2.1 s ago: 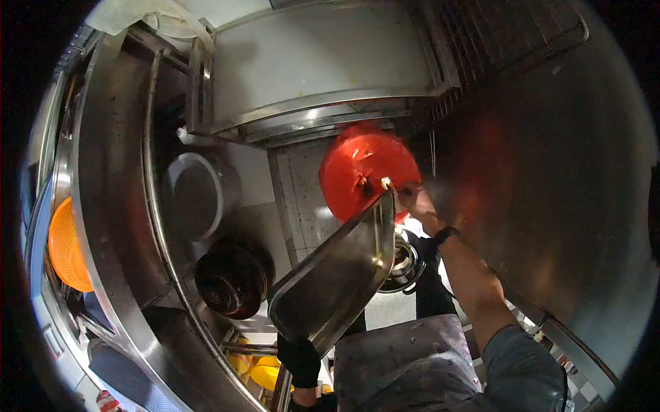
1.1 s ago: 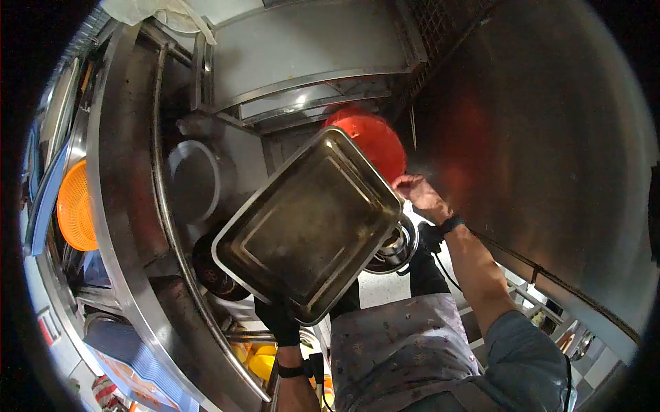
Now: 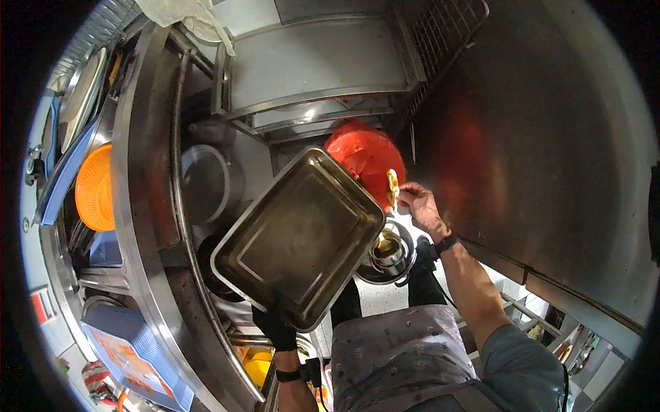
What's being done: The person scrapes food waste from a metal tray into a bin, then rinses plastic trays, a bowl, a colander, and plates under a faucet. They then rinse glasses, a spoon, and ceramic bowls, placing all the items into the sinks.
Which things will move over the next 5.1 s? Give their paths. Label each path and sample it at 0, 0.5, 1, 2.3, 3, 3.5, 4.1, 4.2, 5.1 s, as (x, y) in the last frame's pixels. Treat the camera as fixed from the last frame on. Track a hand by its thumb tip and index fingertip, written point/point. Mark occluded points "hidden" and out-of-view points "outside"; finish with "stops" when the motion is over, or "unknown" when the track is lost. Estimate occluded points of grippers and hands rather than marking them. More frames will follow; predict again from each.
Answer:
rectangular metal tray: (299, 239) (306, 244) (328, 273) outside (362, 403) (352, 396) (345, 391) stops
left hand: (277, 300)/(264, 288) (276, 308)/(267, 297) (306, 350)/(294, 343) outside (367, 392)/(366, 386) (347, 381)/(349, 379) (358, 386)/(356, 383) (365, 385)/(365, 384) outside
right hand: (399, 195)/(397, 191) (413, 241)/(407, 240) (407, 334)/(397, 319) (380, 411)/(381, 407) (349, 394)/(347, 390) (335, 372)/(333, 366) (339, 390)/(339, 384) (340, 393)/(339, 388) outside

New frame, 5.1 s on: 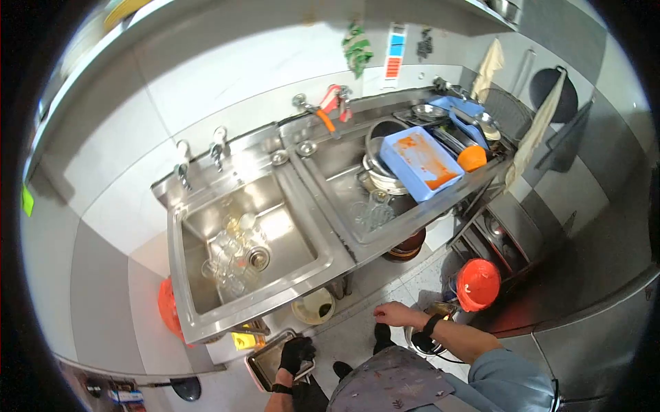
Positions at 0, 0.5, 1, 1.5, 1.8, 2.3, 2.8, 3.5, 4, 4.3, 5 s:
sauce-stained light blue plastic tray: (423, 162) (423, 162) (423, 162) (423, 162) (421, 161) (423, 158) (425, 153) (411, 152) (395, 154) (388, 159) (375, 162)
left hand: (307, 344)/(311, 342) (400, 259)/(402, 259) (404, 188)/(409, 190) (415, 167)/(417, 177) (424, 175)/(418, 185) (426, 170)/(423, 178) (435, 169)/(434, 180) (435, 168)/(434, 183) (422, 169)/(425, 178) (409, 168)/(417, 177) (395, 173)/(405, 176)
right hand: (376, 320)/(376, 315) (435, 273)/(432, 268) (468, 198)/(465, 198) (460, 164)/(462, 162) (460, 163)/(461, 161) (459, 156)/(460, 157) (459, 145)/(459, 148) (447, 139)/(448, 143) (427, 128)/(427, 132) (411, 127)/(412, 128) (387, 130)/(387, 130)

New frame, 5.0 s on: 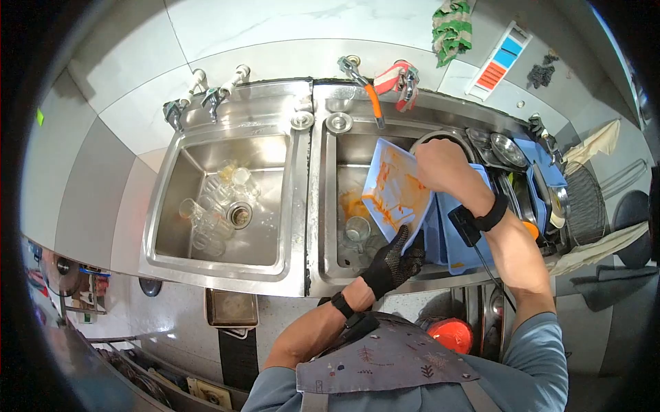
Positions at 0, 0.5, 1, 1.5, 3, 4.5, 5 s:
sauce-stained light blue plastic tray: (397, 191) (395, 196) (387, 191) (380, 193) (377, 184) (378, 181) (374, 187)
left hand: (406, 228)/(417, 238) (388, 228)/(396, 233) (378, 218)/(376, 214) (354, 177)/(343, 169) (375, 98)/(378, 107) (351, 64)/(356, 57) (351, 61)/(354, 56)
right hand: (428, 167)/(430, 165) (441, 187)/(445, 189) (433, 194)/(437, 200) (420, 203)/(425, 207) (410, 193)/(416, 196) (412, 192)/(416, 191) (408, 195)/(412, 195)

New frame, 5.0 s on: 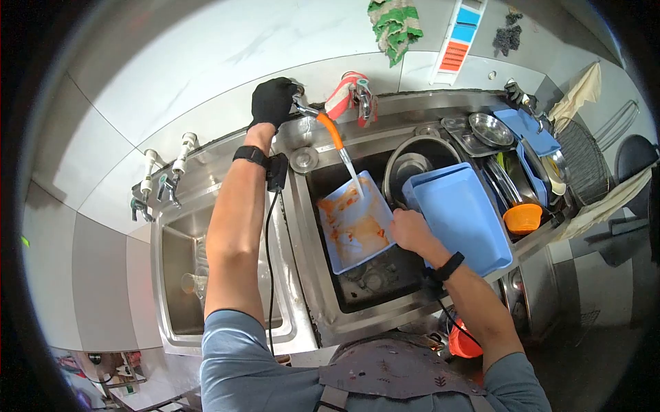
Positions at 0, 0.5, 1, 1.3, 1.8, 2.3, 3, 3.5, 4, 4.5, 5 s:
sauce-stained light blue plastic tray: (357, 221) (362, 227) (363, 228) (362, 222) (361, 205) (371, 207) (378, 209) (375, 198) (368, 200) (358, 206) (356, 207)
right hand: (394, 225)/(399, 223) (398, 230)/(405, 231) (399, 234)/(406, 230) (396, 227)/(404, 224) (397, 221)/(406, 217) (406, 224)/(411, 221) (415, 226)/(417, 224) (411, 220)/(419, 219) (406, 221)/(413, 218) (399, 224)/(404, 220) (395, 227)/(402, 226)

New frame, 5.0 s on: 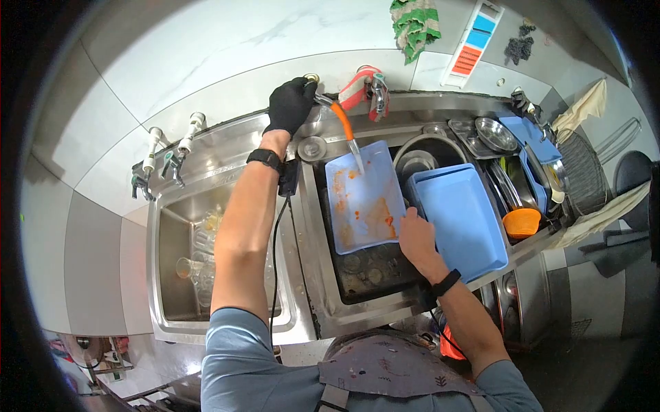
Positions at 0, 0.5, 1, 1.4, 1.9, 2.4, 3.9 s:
sauce-stained light blue plastic tray: (364, 198) (363, 200) (366, 195) (377, 209) (397, 241) (378, 224) (345, 211)
left hand: (315, 84)/(308, 87) (312, 79)/(312, 77) (313, 88)/(305, 80) (304, 147)/(302, 147) (309, 204)/(307, 202) (304, 203)/(308, 210) (320, 226)/(321, 232)
right hand: (401, 219)/(409, 220) (398, 221)/(405, 221) (402, 225)/(408, 222) (419, 215)/(424, 215) (441, 209)/(446, 205) (438, 204)/(438, 201) (417, 208)/(418, 198)

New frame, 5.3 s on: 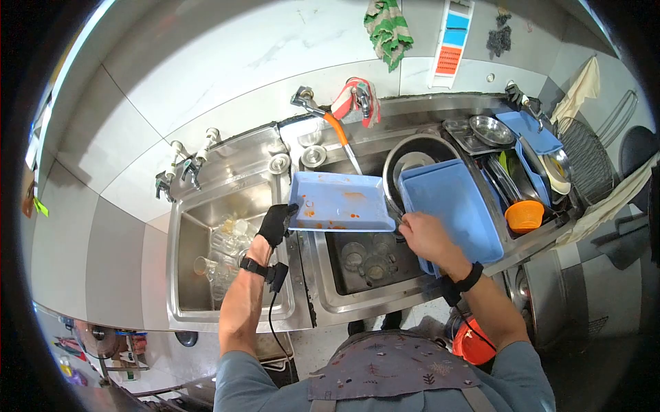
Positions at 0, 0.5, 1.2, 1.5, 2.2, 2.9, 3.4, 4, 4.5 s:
sauce-stained light blue plastic tray: (339, 202) (335, 193) (352, 188) (355, 188) (375, 174) (362, 181) (367, 176) (375, 177) (355, 191)
blue plastic tray: (453, 212) (453, 212) (453, 212) (453, 212) (453, 212) (381, 270) (380, 270) (382, 271) (386, 269)
left hand: (297, 206)/(299, 217) (290, 199)/(290, 211) (319, 210)/(317, 230) (319, 214)/(322, 226) (322, 219)/(324, 220) (350, 277)/(348, 261) (342, 282)/(345, 266) (340, 264)/(338, 251) (302, 205)/(293, 199)
right hand: (402, 227)/(407, 224) (374, 217)/(368, 226) (386, 185)/(381, 190) (392, 189)/(386, 191) (395, 184)/(401, 181) (382, 202)/(391, 194) (385, 197)/(396, 189) (402, 197)/(404, 188) (399, 186)/(397, 184)

